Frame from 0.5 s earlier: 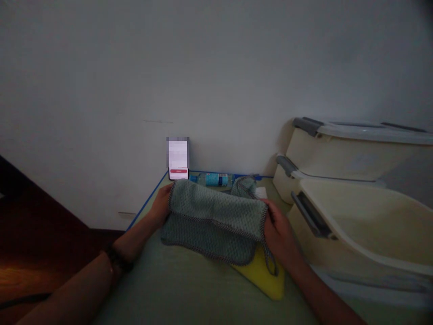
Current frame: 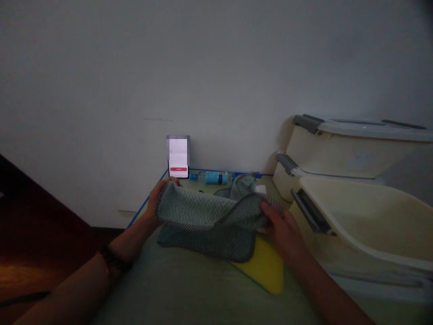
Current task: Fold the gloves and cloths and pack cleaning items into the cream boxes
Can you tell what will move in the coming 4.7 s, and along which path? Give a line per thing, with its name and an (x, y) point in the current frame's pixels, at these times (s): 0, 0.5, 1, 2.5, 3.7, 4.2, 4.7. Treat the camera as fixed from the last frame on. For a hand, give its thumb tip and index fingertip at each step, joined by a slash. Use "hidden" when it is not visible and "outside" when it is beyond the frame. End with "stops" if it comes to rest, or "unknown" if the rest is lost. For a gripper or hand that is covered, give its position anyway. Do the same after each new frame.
green textured cloth with hanging loop: (211, 221) (220, 207) (224, 207) (217, 250) (231, 243) (234, 232) (237, 233)
large yellow sponge: (264, 267) (264, 267) (264, 267) (286, 283) (300, 213) stops
right hand: (258, 205)/(249, 205) (271, 194)/(273, 182) (270, 204)/(258, 197) (243, 229)/(242, 244) (228, 232)/(234, 222) (252, 217)/(254, 219) (241, 234)/(234, 225)

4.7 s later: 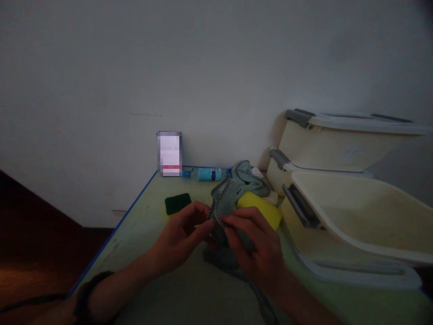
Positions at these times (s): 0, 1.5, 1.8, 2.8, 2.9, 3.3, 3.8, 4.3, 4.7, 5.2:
green textured cloth with hanging loop: (227, 230) (221, 232) (200, 193) (227, 176) (229, 177) (230, 184) (234, 201) (255, 194) (266, 183) (260, 175)
left hand: (217, 224)/(212, 221) (201, 212)/(203, 207) (191, 140)/(200, 135) (199, 135)/(201, 136) (200, 136)/(201, 140) (213, 139)/(215, 143) (237, 156)/(234, 149) (242, 192)/(241, 185) (224, 193)/(211, 191) (201, 187)/(198, 187)
right hand: (230, 231)/(222, 222) (233, 220)/(226, 195) (241, 148)/(254, 128) (281, 142)/(278, 153) (283, 142)/(283, 153) (281, 143)/(284, 130) (254, 154)/(253, 159) (281, 137)/(277, 140) (313, 127)/(310, 130) (308, 137)/(309, 141)

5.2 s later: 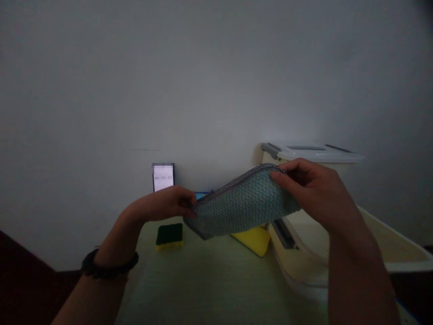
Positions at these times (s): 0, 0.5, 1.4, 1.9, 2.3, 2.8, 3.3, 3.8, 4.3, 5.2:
green textured cloth with hanging loop: (242, 204) (245, 206) (229, 221) (206, 220) (215, 221) (224, 228) (223, 220) (210, 238) (195, 218) (204, 240)
left hand: (194, 217)/(191, 218) (192, 215)/(197, 203) (217, 209)/(222, 196) (198, 181)/(198, 183) (204, 196)/(205, 191) (205, 197)/(204, 191) (203, 187)/(202, 184) (209, 197)/(214, 193) (173, 160)/(179, 155) (180, 199)/(179, 191)
right hand: (272, 174)/(275, 176) (273, 172)/(279, 167) (237, 196)/(236, 185) (229, 200)/(229, 194) (231, 196)/(232, 185) (235, 189)/(243, 189) (242, 177)/(251, 177) (210, 195)/(217, 186) (201, 235)/(198, 220) (232, 237)/(227, 230)

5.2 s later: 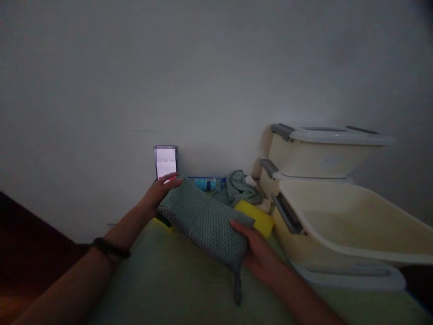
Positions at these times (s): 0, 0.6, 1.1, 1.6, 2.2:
green textured cloth with hanging loop: (206, 222) (199, 240) (208, 248) (216, 256) (217, 260)
left hand: (182, 182)/(181, 175) (189, 184)/(188, 180) unknown
right hand: (235, 220)/(229, 214) (230, 277)/(222, 273) (222, 230)/(228, 210) (230, 221)/(232, 222) (236, 223)/(235, 230)

